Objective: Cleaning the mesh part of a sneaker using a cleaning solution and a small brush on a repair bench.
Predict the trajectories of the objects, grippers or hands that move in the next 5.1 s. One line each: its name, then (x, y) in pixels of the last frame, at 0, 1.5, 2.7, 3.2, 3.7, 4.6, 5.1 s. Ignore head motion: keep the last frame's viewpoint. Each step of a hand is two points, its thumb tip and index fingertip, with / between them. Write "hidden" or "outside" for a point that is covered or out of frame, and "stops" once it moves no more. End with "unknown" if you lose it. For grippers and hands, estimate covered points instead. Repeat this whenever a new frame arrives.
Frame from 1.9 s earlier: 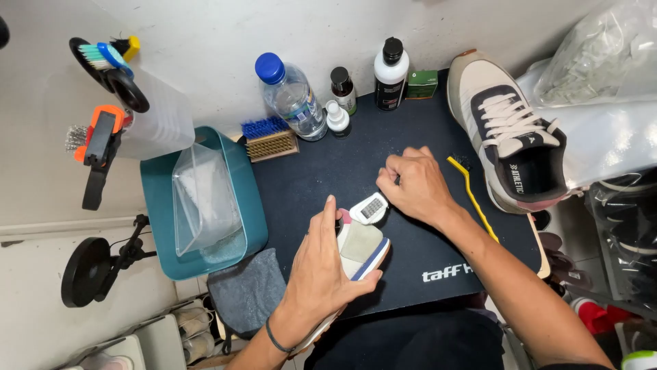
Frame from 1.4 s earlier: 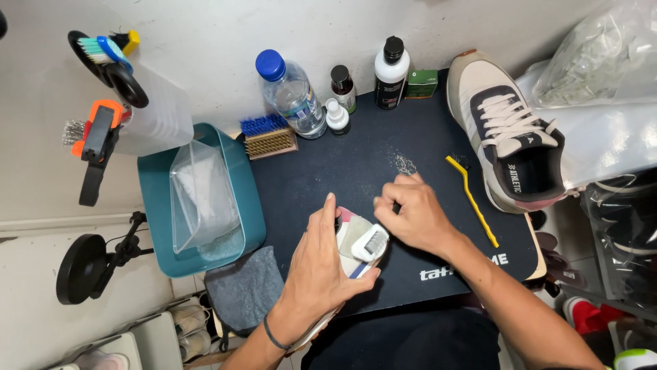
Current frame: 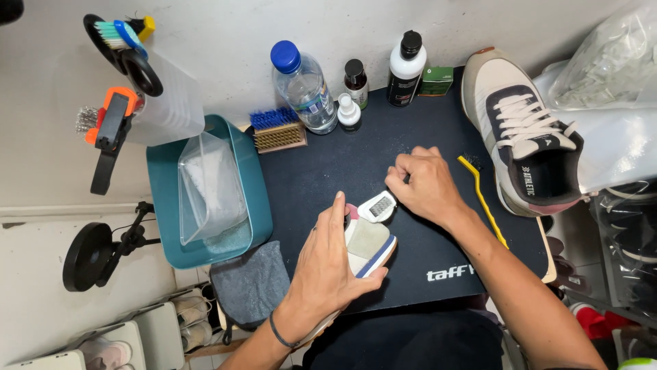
white-headed suede brush: (387, 199) (381, 234) (371, 219) (382, 198) (387, 203) (379, 237) (373, 225)
right hand: (393, 171)/(409, 185) (382, 203)/(400, 218) (365, 193)/(390, 201) (378, 170)/(400, 179) (381, 175)/(406, 183) (368, 206)/(394, 214) (362, 195)/(388, 204)

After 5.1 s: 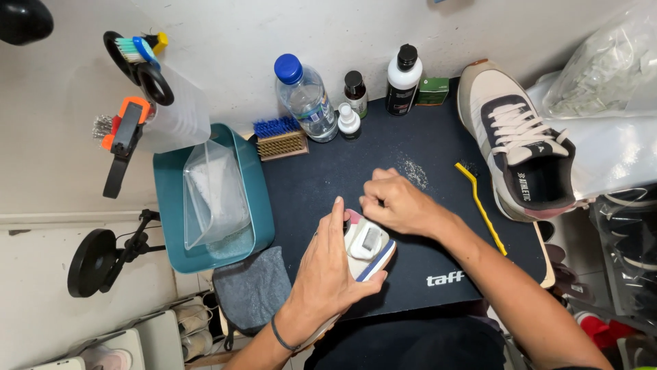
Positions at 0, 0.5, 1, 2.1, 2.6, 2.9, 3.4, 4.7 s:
white and beige sneaker with blue stripe: (351, 267) (350, 266) (350, 267) (350, 269) (350, 270) (346, 272) (348, 269) (341, 277)
white-headed suede brush: (373, 228) (383, 199) (378, 206) (383, 200) (391, 193) (404, 213) (412, 224) (363, 237)
left hand: (381, 271)/(339, 200) (381, 270)/(338, 199) (383, 271)/(336, 198) (383, 276)/(330, 199) (382, 278)/(331, 200) (382, 276)/(331, 199) (380, 276)/(330, 200) (372, 291)/(351, 213)
right hand: (362, 200)/(387, 208) (382, 172)/(401, 180) (375, 178)/(396, 187) (380, 174)/(400, 182) (391, 164)/(409, 180) (416, 225)/(421, 220) (411, 263)/(401, 234) (353, 252)/(354, 257)

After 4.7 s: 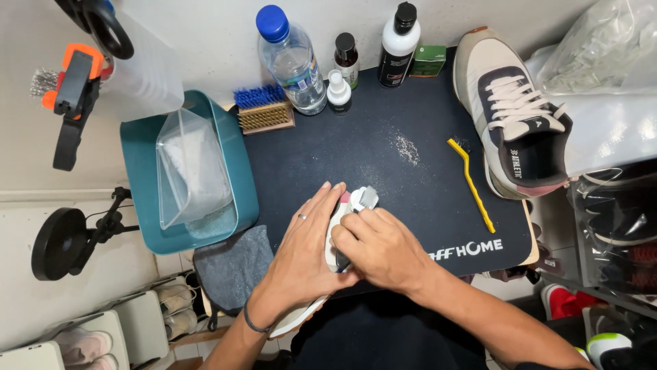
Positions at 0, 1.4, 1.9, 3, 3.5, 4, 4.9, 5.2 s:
white-headed suede brush: (354, 216) (360, 210) (355, 243) (381, 231) (373, 217) (366, 231) (371, 222) (368, 257)
left hand: (362, 271)/(341, 191) (349, 276)/(335, 193) (347, 277)/(338, 196) (350, 278)/(336, 195) (351, 279)/(339, 194) (349, 278)/(336, 195) stops
right hand: (344, 232)/(344, 237) (369, 220)/(357, 225) (349, 266)/(346, 262) (382, 242)/(369, 240) (380, 216)/(363, 211) (366, 258)/(357, 247) (380, 226)/(359, 225) (358, 273)/(357, 274)

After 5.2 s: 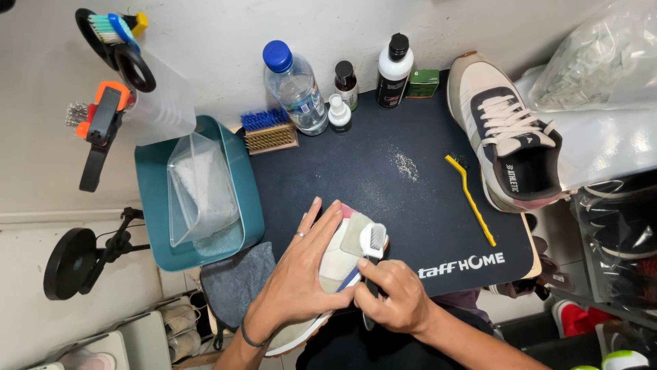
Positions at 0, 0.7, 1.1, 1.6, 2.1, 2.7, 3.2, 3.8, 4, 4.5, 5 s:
white and beige sneaker with blue stripe: (332, 270) (333, 270) (336, 272) (329, 274) (316, 277) (306, 282) (308, 283) (316, 280) stops
white-headed suede brush: (371, 266) (386, 243) (492, 215) (450, 229) (475, 225) (455, 208) stops
left hand: (357, 286)/(339, 209) (357, 291)/(341, 209) (363, 275)/(341, 214) (355, 256)/(328, 194) (336, 251)/(307, 190) (329, 254)/(296, 201) (332, 254)/(296, 202) (339, 245)/(300, 194) stops
right hand: (363, 285)/(361, 286) (371, 237)/(366, 239) (465, 209)/(457, 200) (432, 238)/(424, 231) (455, 234)/(452, 227) (354, 266)/(347, 228) (352, 241)/(348, 202) (373, 216)/(375, 176) (373, 256)/(363, 213) (377, 232)/(375, 187) (374, 231)/(385, 187)

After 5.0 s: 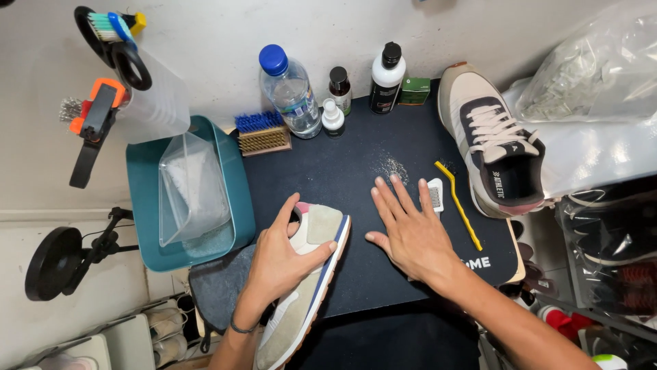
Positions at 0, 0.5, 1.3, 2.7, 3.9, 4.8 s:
left hand: (332, 249)/(294, 197) (337, 248)/(303, 194) (337, 250)/(309, 193) (304, 207)/(295, 188) (326, 189)/(321, 171) (316, 214)/(309, 201)
right hand: (363, 234)/(375, 192) (360, 239)/(373, 194) (367, 240)/(372, 202) (386, 191)/(372, 168) (375, 216)/(382, 184) (362, 203)/(352, 177)

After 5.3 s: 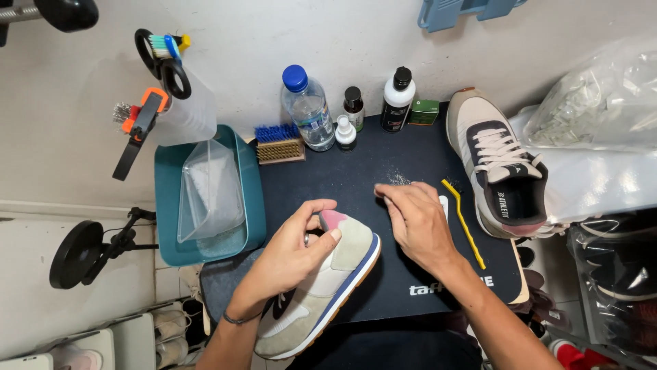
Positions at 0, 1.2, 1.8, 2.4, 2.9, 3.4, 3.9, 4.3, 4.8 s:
white and beige sneaker with blue stripe: (320, 283) (328, 265) (325, 262) (319, 254) (321, 252) (324, 249) (323, 250) (325, 250) (328, 253)
thin yellow brush: (463, 222) (463, 222) (434, 232) (366, 269) (387, 239) (392, 242) (367, 267) (393, 237) (409, 225)
left hand: (335, 233)/(333, 206) (343, 204)/(339, 185) (350, 204)/(324, 179) (332, 303)/(299, 220) (337, 297)/(301, 219) (337, 294)/(301, 215) (340, 294)/(303, 216) (341, 296)/(304, 216) (370, 240)/(335, 219)
right hand: (384, 200)/(374, 191) (444, 228)/(436, 218) (446, 237)/(444, 238) (379, 267)/(374, 262) (400, 242)/(399, 239) (402, 245)/(401, 242) (373, 272)/(372, 266) (398, 240)/(398, 234) (416, 227)/(412, 226)

